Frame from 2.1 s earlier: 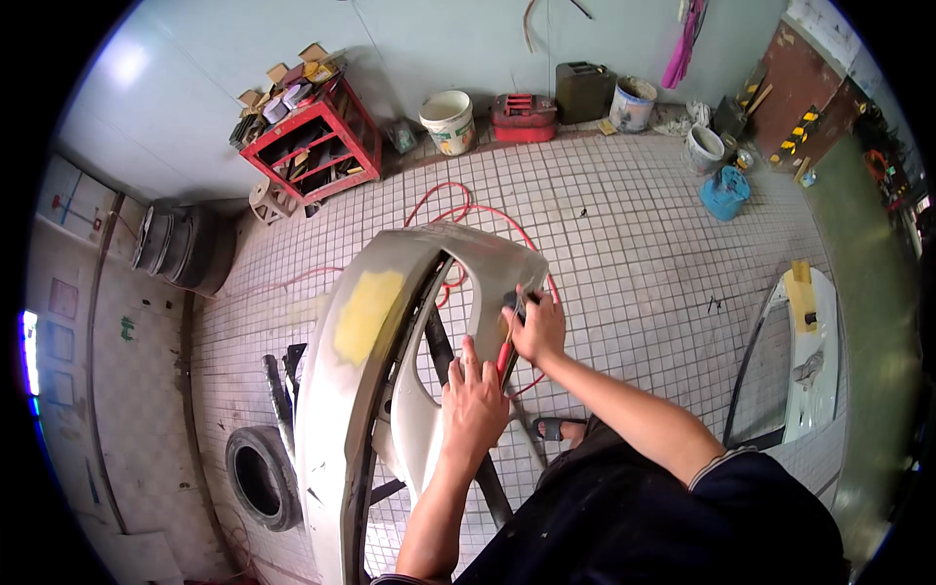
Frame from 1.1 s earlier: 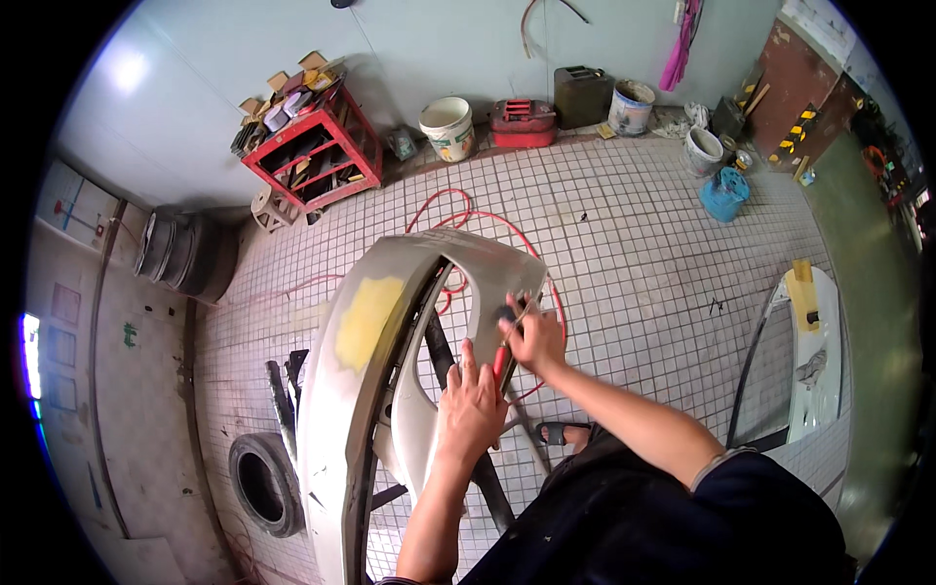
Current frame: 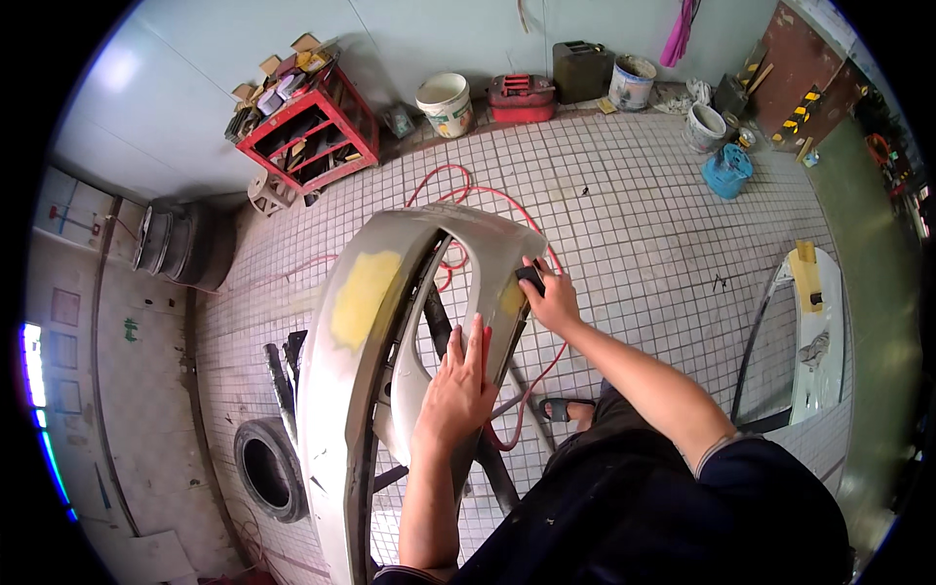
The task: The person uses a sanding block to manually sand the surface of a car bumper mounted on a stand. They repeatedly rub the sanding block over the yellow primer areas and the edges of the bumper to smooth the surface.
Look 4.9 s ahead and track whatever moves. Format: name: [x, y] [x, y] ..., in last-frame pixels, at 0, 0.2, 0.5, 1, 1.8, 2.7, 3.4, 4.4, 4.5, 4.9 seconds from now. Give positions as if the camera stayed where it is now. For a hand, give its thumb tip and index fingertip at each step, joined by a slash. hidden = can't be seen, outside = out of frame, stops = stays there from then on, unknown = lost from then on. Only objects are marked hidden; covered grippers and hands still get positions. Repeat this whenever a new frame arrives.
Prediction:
black sanding block: [531, 279] [502, 323] [523, 290] [507, 318] [513, 294] [507, 308] [531, 262] [688, 231] [711, 240] [729, 280]
red water hose: [525, 216] [510, 218] [519, 214] [508, 214] [509, 213] [507, 212] [521, 214] [543, 221] [552, 212] [565, 179]
left hand: [483, 378]/[463, 316] [475, 367]/[441, 317] [472, 364]/[437, 319] [481, 366]/[446, 319] [484, 366]/[449, 322] [482, 363]/[445, 325] [485, 362]/[449, 324] [501, 363]/[492, 318] [505, 365]/[490, 324] [522, 345]/[496, 312]
right hand: [516, 295]/[516, 268] [501, 328]/[496, 296] [510, 308]/[510, 276] [503, 330]/[500, 297] [506, 298]/[508, 271] [501, 315]/[495, 284] [519, 272]/[519, 250] [681, 226]/[687, 227] [701, 234]/[705, 237] [722, 267]/[726, 273]

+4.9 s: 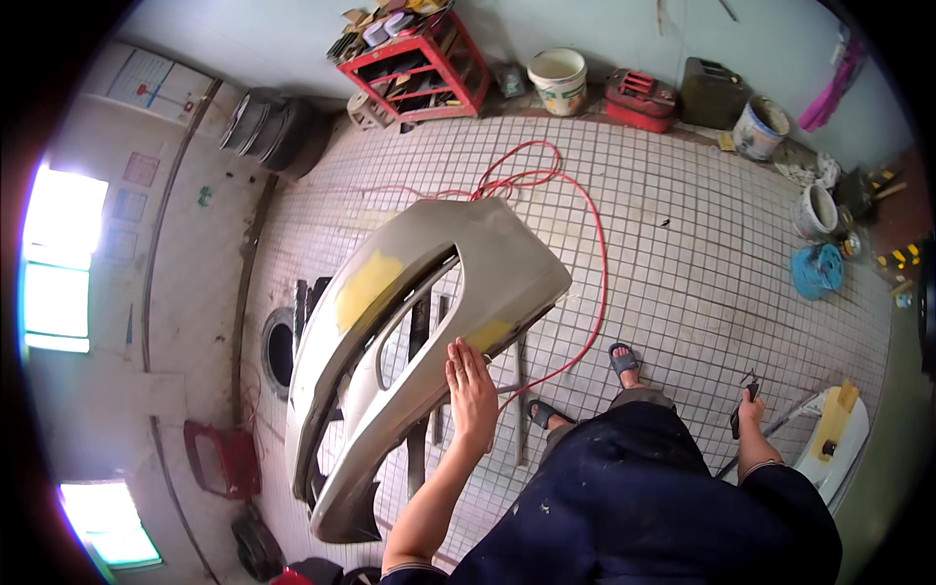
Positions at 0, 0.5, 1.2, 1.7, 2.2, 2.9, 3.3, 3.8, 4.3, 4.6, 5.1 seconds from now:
black sanding block: [746, 401] [732, 286] [503, 331] [468, 339] [466, 344] [491, 324] [459, 351] [463, 343] [471, 344] [508, 320] [481, 332]
red water hose: [603, 243] [612, 209] [578, 197] [534, 201] [552, 199] [561, 201] [560, 201] [547, 204] stops
left hand: [480, 380]/[469, 345] [523, 346]/[518, 313] [377, 438]/[366, 401] [382, 434]/[364, 396] [379, 432]/[363, 396] [377, 434]/[364, 399] [383, 436]/[382, 411] [385, 436]/[398, 417] stops
right hand: [747, 385]/[749, 391] [723, 280]/[727, 282] [511, 349]/[482, 334] [468, 362]/[449, 361] [467, 368]/[445, 369] [494, 340]/[471, 338] [466, 360]/[439, 363] [470, 355]/[440, 359] [478, 353]/[448, 359] [507, 333]/[485, 335] [488, 338]/[465, 342]

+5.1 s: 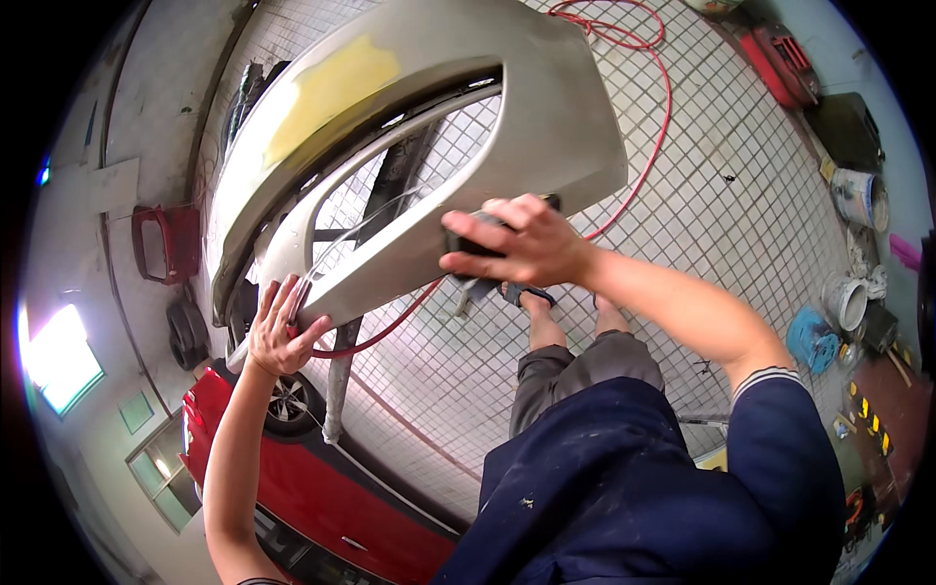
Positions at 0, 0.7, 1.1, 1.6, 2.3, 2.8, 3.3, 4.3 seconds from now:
black sanding block: [494, 240] [522, 232] [540, 208] [565, 210] [408, 271] [656, 232] [734, 385] [669, 469]
red water hose: [670, 104] [669, 109] [668, 105] [664, 89] [676, 100] [703, 133] [719, 224] [695, 259]
left hand: [309, 329]/[330, 319] [307, 324]/[327, 315] [308, 323]/[328, 313] [314, 321]/[332, 310] [310, 322]/[333, 310] [313, 310]/[334, 299] [338, 304]/[343, 271] [507, 234]/[530, 201]
right hand: [500, 250]/[465, 250] [515, 252]/[486, 246] [537, 230]/[519, 206] [542, 224]/[532, 194] [412, 279]/[367, 273] [638, 247]/[638, 218] [726, 379]/[742, 374] [672, 462]/[677, 463]

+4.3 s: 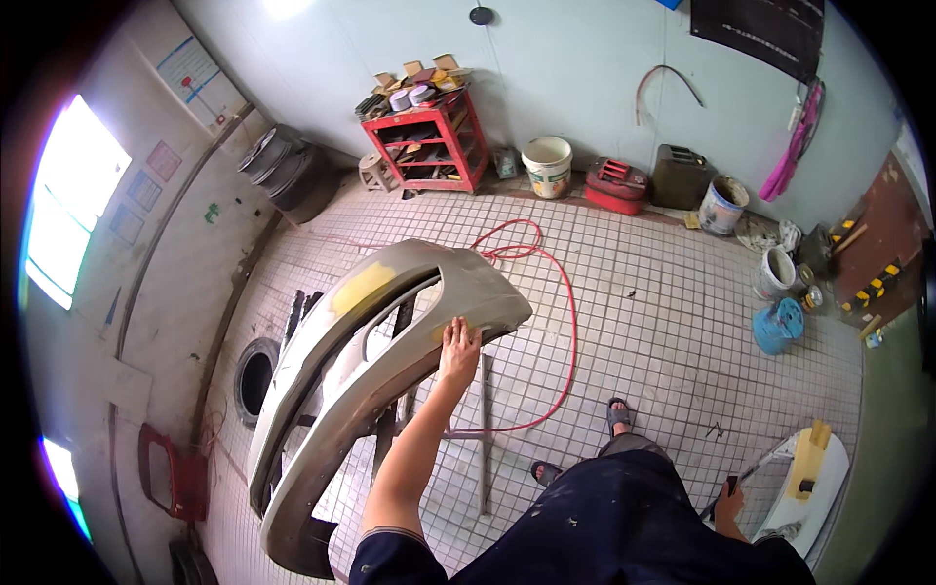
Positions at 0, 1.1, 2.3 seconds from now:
black sanding block: [728, 490] [729, 365] [716, 330]
red water hose: [572, 307] [579, 246] [557, 230]
left hand: [468, 350]/[473, 329] [401, 387]/[370, 349] [466, 353]/[429, 332]
right hand: [724, 481]/[732, 481] [720, 357]/[724, 358] [706, 326]/[710, 327]

